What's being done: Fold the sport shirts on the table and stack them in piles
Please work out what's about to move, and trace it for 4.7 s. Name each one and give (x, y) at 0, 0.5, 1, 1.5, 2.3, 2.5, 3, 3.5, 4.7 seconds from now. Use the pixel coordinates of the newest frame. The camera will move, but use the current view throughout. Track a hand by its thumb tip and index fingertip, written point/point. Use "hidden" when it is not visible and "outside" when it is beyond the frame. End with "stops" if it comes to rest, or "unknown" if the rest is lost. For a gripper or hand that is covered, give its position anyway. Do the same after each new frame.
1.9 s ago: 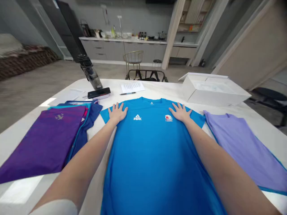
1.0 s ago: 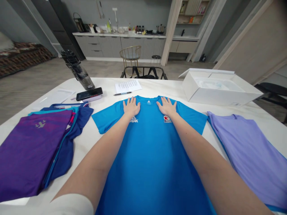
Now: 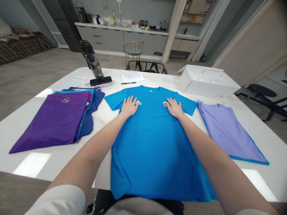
bright blue sport shirt: (152, 134) (153, 132) (153, 135) (153, 139) (154, 139) (154, 135) (155, 133) (156, 130) (156, 127)
left hand: (139, 103)/(137, 98) (147, 130)/(146, 120) (148, 153)/(144, 137) (143, 169)/(140, 149) (144, 168)/(142, 149) (136, 161)/(135, 145) (147, 130)/(147, 119) (163, 102)/(160, 97) (170, 91)/(171, 91)
right hand: (166, 103)/(167, 99) (162, 124)/(164, 116) (158, 151)/(159, 137) (168, 169)/(169, 151) (169, 168)/(168, 150) (176, 161)/(176, 146) (172, 126)/(173, 119) (174, 100)/(177, 97) (191, 96)/(189, 97)

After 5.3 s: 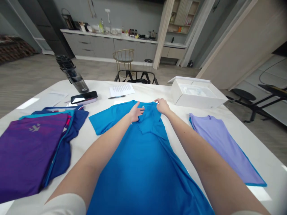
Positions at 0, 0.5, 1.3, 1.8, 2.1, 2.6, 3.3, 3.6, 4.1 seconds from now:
bright blue sport shirt: (141, 152) (137, 150) (137, 148) (137, 149) (138, 154) (140, 158) (139, 160) (140, 167) (134, 182)
left hand: (148, 103)/(148, 109) (143, 109)/(143, 110) (135, 108)/(133, 105) (135, 106)/(132, 101) (145, 126)/(147, 119) (153, 137)/(157, 134) (170, 160)/(172, 158) (170, 167)/(174, 164) (156, 199)/(162, 195)
right hand: (157, 103)/(154, 102) (158, 103)/(158, 102) (152, 104)/(152, 103) (150, 105)/(152, 101) (150, 119)/(150, 113) (164, 146)/(164, 143) (179, 179)/(181, 173) (189, 204)/(185, 189) outside

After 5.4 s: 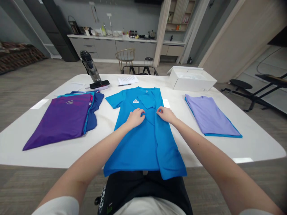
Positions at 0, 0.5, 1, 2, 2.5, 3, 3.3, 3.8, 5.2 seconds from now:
bright blue sport shirt: (144, 127) (143, 126) (143, 122) (139, 123) (139, 119) (144, 123) (144, 122) (147, 122) (148, 126)
left hand: (144, 115)/(145, 113) (143, 94)/(141, 94) (140, 87)/(140, 88) (111, 94)/(111, 95) (126, 79)/(124, 80) (137, 91)/(139, 90) (137, 91)/(137, 91) (139, 86)/(138, 86) (135, 132)/(133, 132)
right hand: (157, 112)/(157, 112) (157, 90)/(157, 88) (159, 86)/(159, 87) (124, 91)/(123, 90) (130, 85)/(128, 85) (150, 90)/(152, 95) (149, 97)/(150, 97) (155, 90)/(156, 90) (142, 127)/(137, 124)

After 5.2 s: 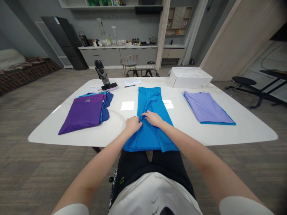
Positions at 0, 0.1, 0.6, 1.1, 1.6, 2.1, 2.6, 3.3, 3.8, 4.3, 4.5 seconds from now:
bright blue sport shirt: (151, 116) (151, 115) (152, 116) (153, 118) (154, 119) (154, 120) (156, 119) (155, 117) (153, 103) (152, 103) (153, 100)
left hand: (140, 121)/(139, 122) (139, 124)/(137, 125) (137, 134)/(135, 135) (151, 136)/(151, 135) (153, 143)/(155, 142) (151, 143)/(156, 145) (140, 145)/(144, 147) (147, 146)/(146, 146) (142, 106)/(142, 106) (144, 100)/(142, 101) (142, 92)/(142, 93)
right hand: (146, 118)/(142, 115) (144, 119)/(141, 117) (142, 126)/(140, 126) (153, 131)/(150, 129) (158, 133)/(155, 133) (163, 138)/(156, 139) (181, 138)/(177, 140) (176, 139)/(174, 140) (167, 104)/(167, 108) (161, 101)/(163, 102) (163, 93)/(164, 95)

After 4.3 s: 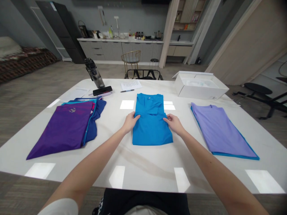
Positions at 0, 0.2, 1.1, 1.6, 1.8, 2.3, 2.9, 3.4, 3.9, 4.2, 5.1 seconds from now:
bright blue sport shirt: (152, 121) (152, 117) (151, 109) (150, 111) (150, 111) (151, 109) (151, 109) (151, 110) (150, 114) (152, 125) (153, 136)
left hand: (141, 116)/(139, 117) (139, 107)/(139, 107) (143, 90)/(143, 90) (149, 99)/(150, 96) (147, 99)/(146, 95) (150, 107)/(151, 104) (151, 116)/(151, 111) (145, 125)/(145, 117) (133, 128)/(138, 127) (131, 143)/(137, 142) (139, 119)/(137, 113)
right hand: (163, 118)/(165, 119) (166, 110)/(167, 110) (161, 93)/(161, 94) (150, 97)/(149, 95) (152, 98)/(154, 95) (151, 106)/(150, 103) (152, 115)/(152, 110) (159, 123)/(159, 117) (166, 129)/(163, 127) (172, 145)/(167, 144) (166, 121)/(171, 114)

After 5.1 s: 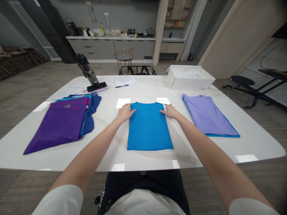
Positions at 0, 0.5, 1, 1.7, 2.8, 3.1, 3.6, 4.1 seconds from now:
bright blue sport shirt: (149, 125) (149, 125) (159, 125) (231, 139) (209, 114) (209, 115) (213, 113) (215, 112)
left hand: (135, 110)/(132, 105) (137, 107)/(136, 107) (145, 101)/(148, 99) (217, 111)/(218, 109) (187, 94)/(186, 90) (205, 104)/(206, 99) (209, 119)/(205, 111) (212, 125)/(210, 117)
right hand: (160, 111)/(164, 105) (158, 109)/(160, 107) (176, 110)/(178, 109) (259, 128)/(259, 127) (219, 97)/(220, 94) (209, 100)/(208, 96) (211, 114)/(209, 108) (212, 120)/(210, 115)

